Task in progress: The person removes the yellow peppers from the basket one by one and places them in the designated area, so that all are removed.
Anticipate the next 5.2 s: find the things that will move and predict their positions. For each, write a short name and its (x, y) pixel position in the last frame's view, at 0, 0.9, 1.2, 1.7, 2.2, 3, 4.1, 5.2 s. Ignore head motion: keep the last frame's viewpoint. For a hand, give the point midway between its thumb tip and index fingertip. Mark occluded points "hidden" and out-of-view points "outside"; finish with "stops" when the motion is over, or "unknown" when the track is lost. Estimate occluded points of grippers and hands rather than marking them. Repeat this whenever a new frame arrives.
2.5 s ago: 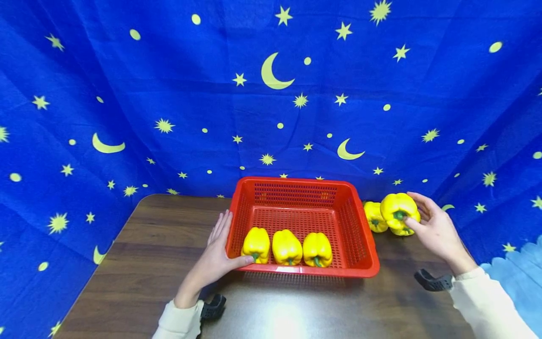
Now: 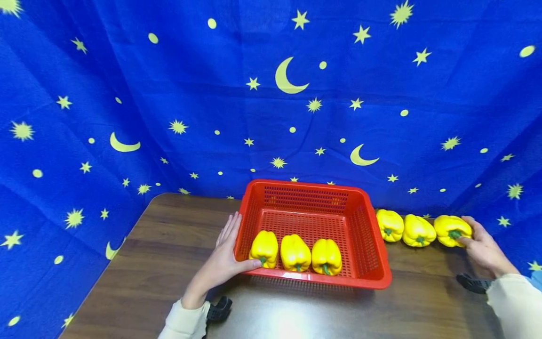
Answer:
right hand: (457, 228) (452, 228) (459, 231) (455, 233) (470, 225) (406, 208) (328, 213) (319, 250)

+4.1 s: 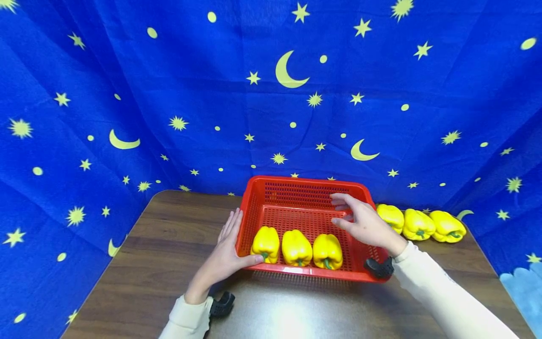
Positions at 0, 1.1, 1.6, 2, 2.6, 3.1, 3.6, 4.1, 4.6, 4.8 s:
yellow bell pepper: (327, 251) (327, 251) (325, 248) (324, 247) (324, 243) (332, 230) (347, 228) (365, 229) (384, 231) (393, 232)
right hand: (329, 209) (320, 246) (322, 245) (320, 243) (320, 238) (331, 227) (348, 224) (368, 225) (388, 229) (396, 231)

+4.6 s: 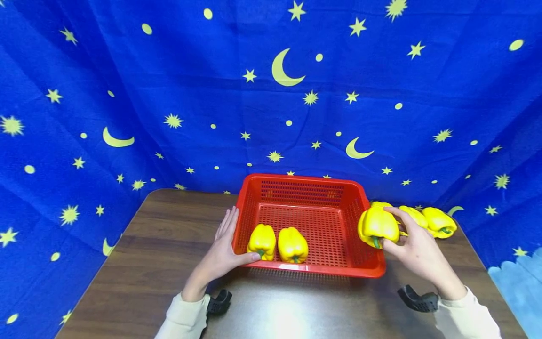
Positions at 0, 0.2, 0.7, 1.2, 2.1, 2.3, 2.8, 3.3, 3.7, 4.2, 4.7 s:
yellow bell pepper: (379, 227) (387, 229) (397, 233) (403, 241) (394, 256) (392, 255) (391, 252) stops
right hand: (382, 225) (390, 227) (402, 232) (407, 241) (394, 253) (393, 252) (392, 249) (392, 249) (387, 250) (394, 255) (396, 255)

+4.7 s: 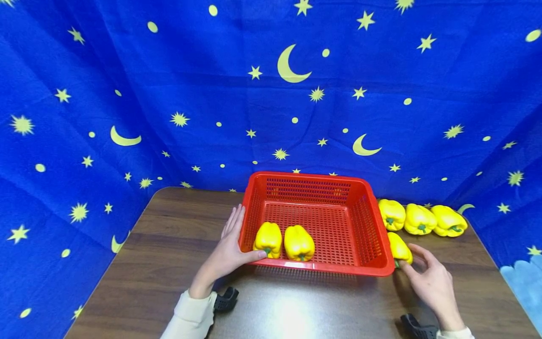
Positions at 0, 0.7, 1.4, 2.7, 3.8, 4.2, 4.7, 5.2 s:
yellow bell pepper: (299, 243) (299, 243) (299, 243) (299, 243) (298, 239) (307, 230) (324, 224) (340, 222)
right hand: (405, 253) (391, 223) (349, 201) (296, 235) (294, 236) (303, 226) (321, 221) (338, 219)

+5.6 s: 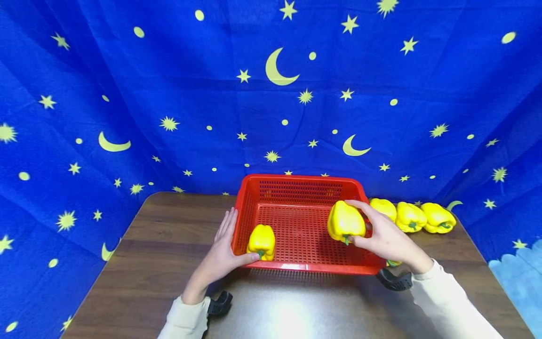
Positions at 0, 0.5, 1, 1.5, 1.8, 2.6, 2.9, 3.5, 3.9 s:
yellow bell pepper: (346, 222) (367, 224) (387, 229) (405, 237) (412, 240) (426, 246) (426, 248) (423, 254) (422, 254)
right hand: (345, 221) (367, 222) (388, 227) (406, 235) (412, 240) (428, 244) (428, 246) (422, 251) (422, 252)

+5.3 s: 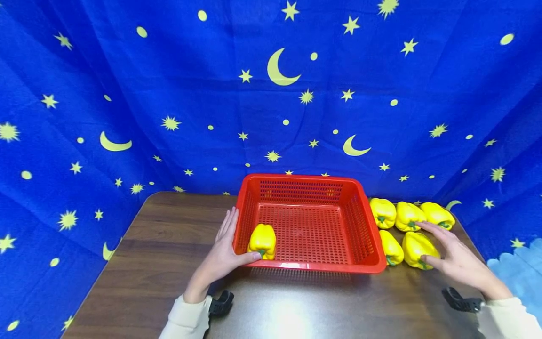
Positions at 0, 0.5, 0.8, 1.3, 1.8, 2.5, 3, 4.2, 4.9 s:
right hand: (417, 240) (380, 227) (356, 220) (325, 215) (300, 210) (274, 218) (261, 229) (258, 237) (260, 235)

